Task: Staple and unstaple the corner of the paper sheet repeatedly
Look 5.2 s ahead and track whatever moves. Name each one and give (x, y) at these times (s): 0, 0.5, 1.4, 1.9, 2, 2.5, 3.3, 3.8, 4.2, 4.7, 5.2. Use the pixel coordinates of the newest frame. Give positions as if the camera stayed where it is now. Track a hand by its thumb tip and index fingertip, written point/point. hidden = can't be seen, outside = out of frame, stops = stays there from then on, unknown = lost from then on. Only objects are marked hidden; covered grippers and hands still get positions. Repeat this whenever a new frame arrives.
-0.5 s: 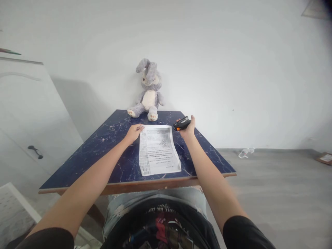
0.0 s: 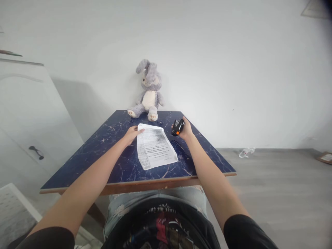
printed paper sheet: (155, 147) (152, 150) (143, 167) (143, 166) (142, 166) (147, 156) (153, 151) stops
black stapler with orange button: (178, 127) (177, 130) (174, 139) (174, 143) (173, 143) (177, 138) (156, 141) (158, 143) (157, 140) (152, 133) (158, 138)
left hand: (145, 130)/(143, 128) (147, 133)/(146, 129) (150, 141)/(151, 139) (150, 141)/(151, 138) (149, 141)/(150, 138) (148, 137)/(149, 134) (149, 138)/(150, 137) (146, 131)/(148, 133) (145, 126)/(148, 129) (142, 126)/(147, 130) (141, 126)/(142, 122)
right hand: (184, 117)/(178, 121) (179, 117)/(173, 126) (169, 138)/(166, 138) (166, 145)/(166, 146) (163, 144)/(164, 146) (167, 129)/(170, 135) (154, 145)/(156, 143) (166, 143)/(158, 140) (157, 144)/(152, 138) (156, 134)/(148, 134) (157, 141)/(155, 135)

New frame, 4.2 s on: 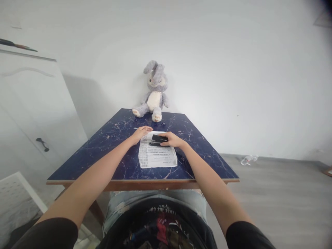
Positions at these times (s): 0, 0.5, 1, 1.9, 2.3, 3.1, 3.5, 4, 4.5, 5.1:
black stapler with orange button: (160, 141) (155, 133) (161, 139) stops
small strip of staples: (136, 128) (136, 128) (136, 128) (136, 128) (139, 128) (147, 128) (148, 133) (149, 136) (148, 136) (147, 133)
left hand: (149, 126)/(151, 130) (146, 126)/(151, 131) (146, 126)/(146, 122) (135, 126)/(136, 125) (138, 132)/(137, 131) (150, 130)/(150, 129) (151, 137)/(151, 135) (152, 140)/(152, 138) (152, 139)/(152, 138) (152, 136)/(152, 133)
right hand: (160, 145)/(155, 138) (160, 135)/(152, 134) (160, 141)/(158, 136) (181, 130)/(178, 128) (178, 136)/(175, 131) (178, 130)/(176, 128) (160, 136)/(159, 133) (159, 140)/(158, 135) stops

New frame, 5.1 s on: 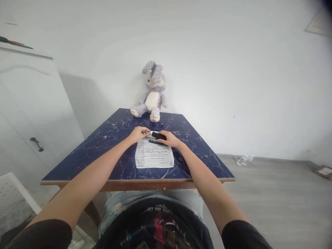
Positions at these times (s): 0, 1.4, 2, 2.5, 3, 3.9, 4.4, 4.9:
printed paper sheet: (155, 151) (155, 151) (155, 151) (158, 152) (158, 146) (152, 145) (150, 144) (148, 141)
black stapler with orange button: (159, 138) (162, 136) (153, 141) (153, 145) (168, 126) (174, 133) (174, 138) (175, 141)
left hand: (150, 135)/(151, 133) (149, 139)/(151, 134) (145, 127)/(143, 129) (145, 135)/(144, 136) (146, 126)/(146, 128) (144, 124)/(145, 125) (141, 122)/(142, 123) (138, 120)/(139, 121)
right hand: (158, 140)/(157, 135) (161, 137)/(160, 134) (152, 143)/(152, 138) (152, 149)/(153, 146) (167, 127)/(167, 120) (174, 126)/(170, 128) (172, 133)/(168, 134) (171, 137)/(169, 141)

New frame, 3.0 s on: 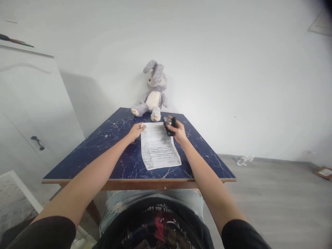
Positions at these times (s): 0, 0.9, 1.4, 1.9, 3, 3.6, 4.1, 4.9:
printed paper sheet: (159, 146) (154, 145) (152, 143) (150, 140) (144, 141) (145, 140) (160, 152) (168, 155)
black stapler with orange button: (170, 126) (175, 133) (175, 138) (176, 141) (173, 150) (174, 150) (164, 141) (168, 149)
left hand: (148, 126)/(147, 128) (145, 123)/(146, 124) (143, 122)/(143, 123) (139, 119)/(140, 121) (137, 118)/(138, 121) (136, 118)/(138, 122) (144, 134)/(146, 132) (143, 136)/(146, 134)
right hand: (169, 126)/(168, 119) (175, 126)/(171, 128) (174, 133)/(169, 134) (173, 137)/(170, 140) (166, 145)/(165, 150) (163, 149)/(159, 148) (158, 131)/(158, 138) (167, 136)/(165, 142)

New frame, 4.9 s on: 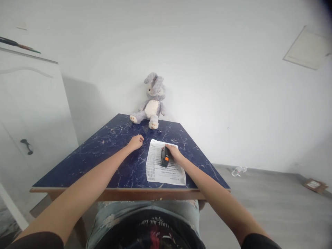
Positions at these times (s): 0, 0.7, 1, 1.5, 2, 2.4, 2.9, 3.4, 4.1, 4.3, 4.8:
printed paper sheet: (165, 163) (155, 162) (127, 160) (128, 161) (154, 162) (152, 160) stops
black stapler with orange button: (165, 157) (129, 152) (129, 152) (129, 152) (129, 152) (153, 153) (160, 150) (155, 146) (156, 147) stops
left hand: (140, 143)/(144, 141) (124, 130)/(125, 126) (92, 122)/(92, 127) (98, 119)/(97, 128) (145, 140)/(149, 138) (144, 142)/(140, 139) (145, 141)/(148, 137) (149, 146)/(150, 145) (143, 130)/(146, 135) stops
right hand: (164, 144)/(162, 149) (156, 144)/(159, 138) (132, 139)/(137, 135) (134, 140)/(138, 136) (158, 140)/(160, 138) (148, 145)/(153, 147) (155, 141)/(157, 139) (151, 145)/(149, 142) (160, 134)/(153, 143) (160, 134)/(153, 143) (160, 137)/(157, 143)

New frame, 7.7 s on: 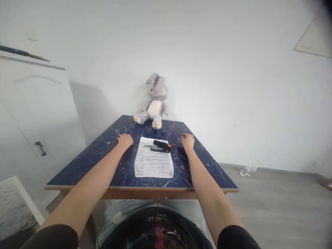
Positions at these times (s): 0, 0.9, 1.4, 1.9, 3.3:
left hand: (131, 139)/(129, 136) (133, 139)/(135, 137) (152, 138)/(152, 136) (153, 145)/(150, 142) (150, 148)/(151, 148)
right hand: (183, 136)/(182, 135) (165, 137)/(162, 137) (159, 148)/(156, 141) stops

